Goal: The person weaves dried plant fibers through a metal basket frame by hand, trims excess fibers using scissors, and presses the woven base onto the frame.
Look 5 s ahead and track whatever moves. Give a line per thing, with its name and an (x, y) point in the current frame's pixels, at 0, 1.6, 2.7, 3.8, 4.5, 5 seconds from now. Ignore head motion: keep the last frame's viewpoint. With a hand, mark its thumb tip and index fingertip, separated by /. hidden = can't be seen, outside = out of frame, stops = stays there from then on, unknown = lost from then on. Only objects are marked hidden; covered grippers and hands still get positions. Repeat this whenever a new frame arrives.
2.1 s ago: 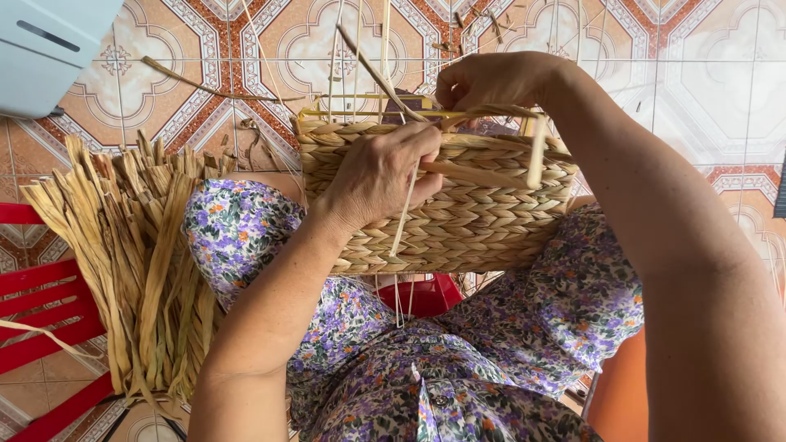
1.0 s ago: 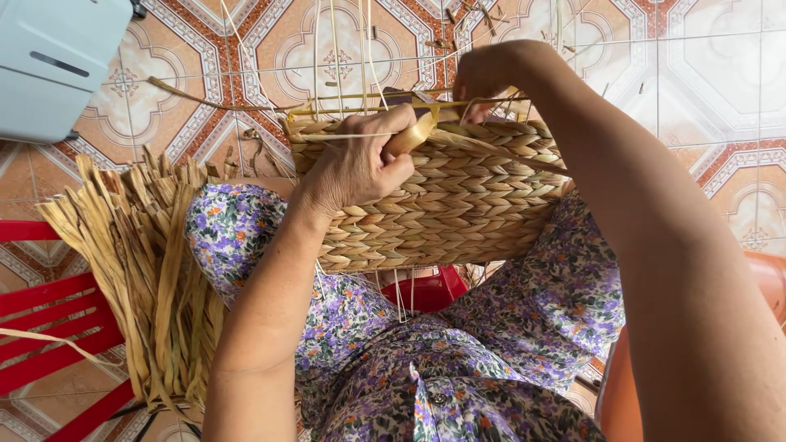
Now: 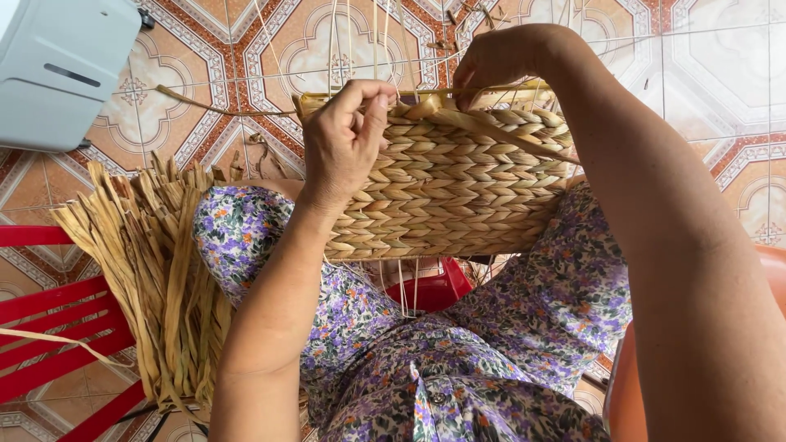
woven basket on metal frame: (436, 182) (430, 187) (422, 188) (425, 187) (423, 189) (426, 194)
dried plant fiber strand: (473, 93) (520, 101) (392, 104) (612, 120) (546, 172) (533, 161)
dried plant fiber strand: (510, 138) (510, 138) (466, 149) (492, 201) (503, 199) (572, 113)
left hand: (383, 98)/(389, 96) (451, 99)/(447, 104) (305, 96)/(323, 103) (482, 67)/(481, 56) (400, 123)/(413, 114) (438, 132)/(436, 124)
right hand: (460, 107)/(453, 102) outside (482, 160)/(472, 140) (592, 97)/(542, 101) (562, 189)/(531, 172) (560, 93)/(529, 99)

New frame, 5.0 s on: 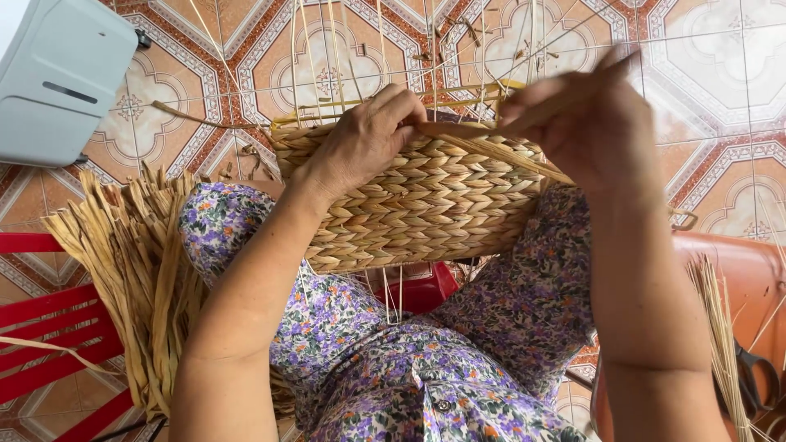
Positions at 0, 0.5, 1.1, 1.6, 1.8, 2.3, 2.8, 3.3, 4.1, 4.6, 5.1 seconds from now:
dried plant fiber strand: (516, 157) (550, 173) (502, 120) (480, 125) (477, 124) (505, 152) (511, 161) (486, 147) (560, 84) (511, 115) (508, 123)
dried plant fiber strand: (547, 108) (470, 67) (497, 146) (504, 94) (538, 74) (561, 72) (493, 121) (486, 125) (503, 133) (513, 138) (504, 132)
left hand: (425, 132)/(422, 125) (426, 106)/(422, 101) (432, 102)/(439, 100) (452, 115)/(450, 119) (442, 107)/(439, 105) (456, 108)/(451, 114) (449, 104)/(453, 109) (447, 119)/(451, 93) (457, 103)/(457, 109) (466, 95)/(474, 97) (481, 120)/(483, 93)
right hand: (533, 88)/(506, 96) (445, 129)/(446, 124) (517, 116)/(533, 115) (486, 128)/(485, 114) (474, 120)/(475, 98) (555, 78)/(522, 69) (510, 122)/(525, 116) (504, 153)/(509, 143) (474, 117)/(475, 108) (525, 118)/(540, 110) (532, 137)/(542, 126)

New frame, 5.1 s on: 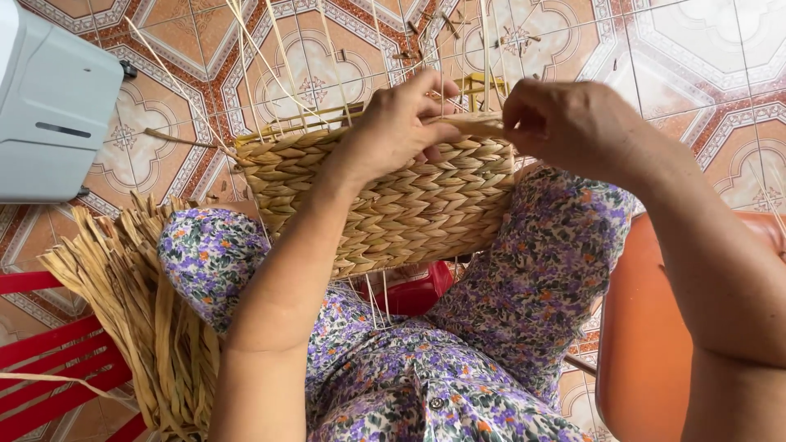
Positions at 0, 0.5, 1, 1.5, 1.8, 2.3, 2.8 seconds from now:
dried plant fiber strand: (479, 120) (473, 119) (511, 132) (523, 129) (513, 125) (514, 130) (513, 104)
dried plant fiber strand: (479, 129) (481, 43) (563, 37) (494, 105) (500, 112) (496, 111) (512, 119)
left hand: (452, 120)/(452, 92) (438, 111)/(438, 86) (452, 96)/(451, 97) (466, 106)/(473, 101) (458, 90)/(464, 93) (444, 89)/(440, 79) (481, 110)/(480, 110)
right hand: (504, 133)/(513, 120) (475, 78)/(461, 76) (571, 50)/(555, 82) (527, 98)/(517, 80) (556, 109)/(553, 109) (532, 121)/(528, 117) (553, 97)/(543, 91)

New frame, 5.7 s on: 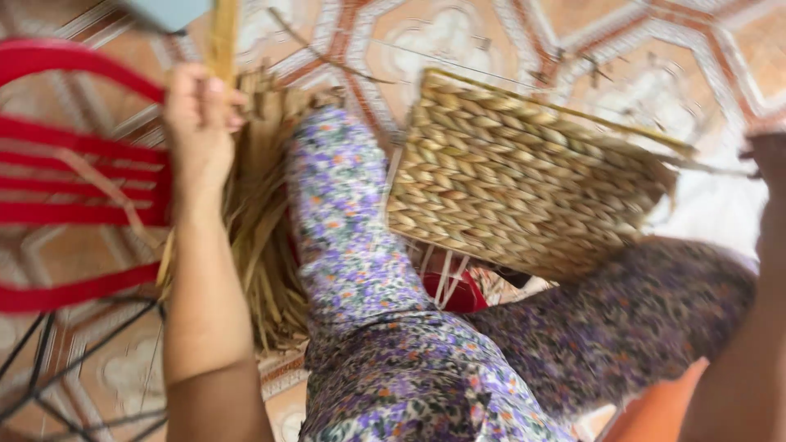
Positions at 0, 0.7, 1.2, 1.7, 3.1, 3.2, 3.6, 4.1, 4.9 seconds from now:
woven basket on metal frame: (522, 178) (498, 190) (481, 193) (481, 195) (482, 195) (485, 198) (495, 197) (491, 193) (489, 194)
dried plant fiber strand: (657, 169) (722, 218) (730, 239) outside stops
long dried plant fiber strand: (222, 43) outside (746, 200) outside (780, 192) (760, 197) (738, 177) (680, 155) (714, 170)
left hand: (227, 82)/(228, 83) (657, 186)/(657, 174) (654, 184)/(653, 178) (647, 197)/(656, 192) (676, 192)/(669, 181) (678, 192)/(673, 181) (692, 195)/(688, 182) (685, 191)/(686, 181) (673, 191)/(695, 178)

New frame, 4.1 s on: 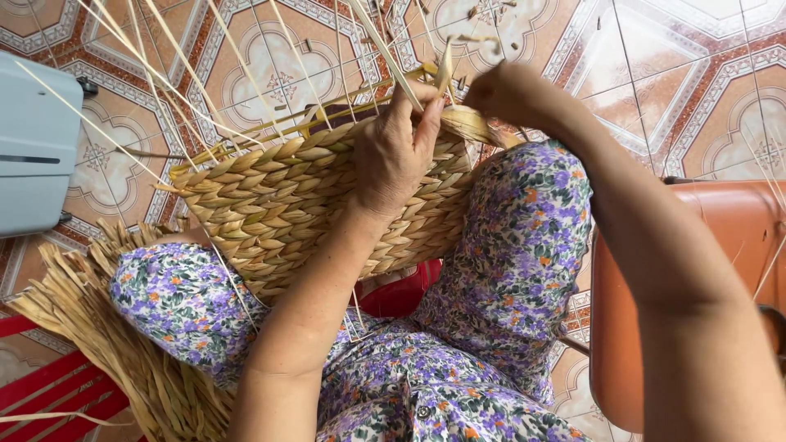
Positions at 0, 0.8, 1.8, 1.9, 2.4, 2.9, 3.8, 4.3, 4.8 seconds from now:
long dried plant fiber strand: (448, 55) (448, 66) (354, 176) (345, 121) (521, 17) (377, 37) (379, 92) (405, 95) (512, 31)
left hand: (440, 101)/(428, 96) (439, 104)/(437, 85) (444, 123)/(448, 108) (444, 122)/(445, 109) (444, 104)/(437, 102) (428, 96)/(422, 88) (426, 94)/(411, 89) (425, 93)/(406, 75) (426, 84)/(408, 64)
right hand: (479, 102)/(470, 105) (468, 108)/(484, 120) (432, 92)/(431, 86) (436, 89)/(435, 82) (452, 79)/(449, 74) (467, 66)/(463, 65) (464, 71)/(461, 74) (476, 63)/(475, 69) outside

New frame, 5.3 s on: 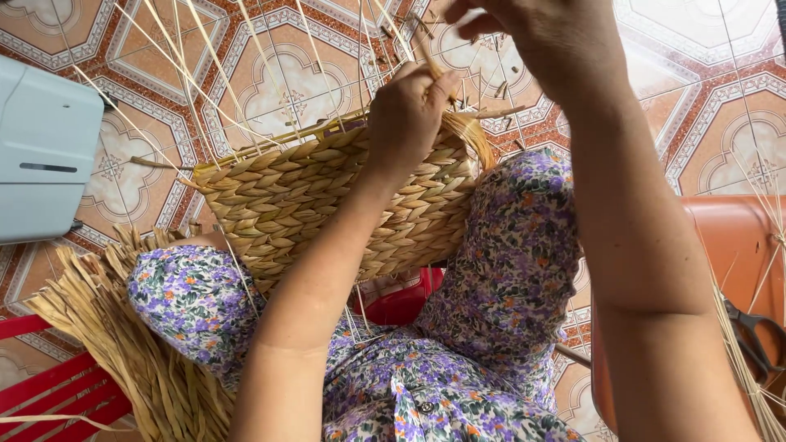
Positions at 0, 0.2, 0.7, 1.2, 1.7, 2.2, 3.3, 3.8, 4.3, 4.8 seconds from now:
woven basket on metal frame: (336, 199) (336, 202) (337, 198) (331, 197) (334, 192) (335, 191) (332, 196) (332, 200) (335, 217) (331, 219)
dried plant fiber strand: (475, 135) (479, 149) (455, 103) hidden hidden hidden hidden hidden hidden hidden
long dried plant fiber strand: (430, 59) (392, 42) (380, 35) (368, 28) (316, 25) (267, 16) (275, 23) (531, 249) (536, 264) (596, 201)
left hand: (454, 79)/(448, 90) (435, 74)/(439, 91) (434, 71)/(441, 91) (442, 85)/(447, 91) (438, 85)/(447, 89) (440, 86)/(447, 89) (434, 91)/(442, 95) (465, 120)/(463, 103) (424, 143)/(433, 121) (430, 139)/(427, 123)

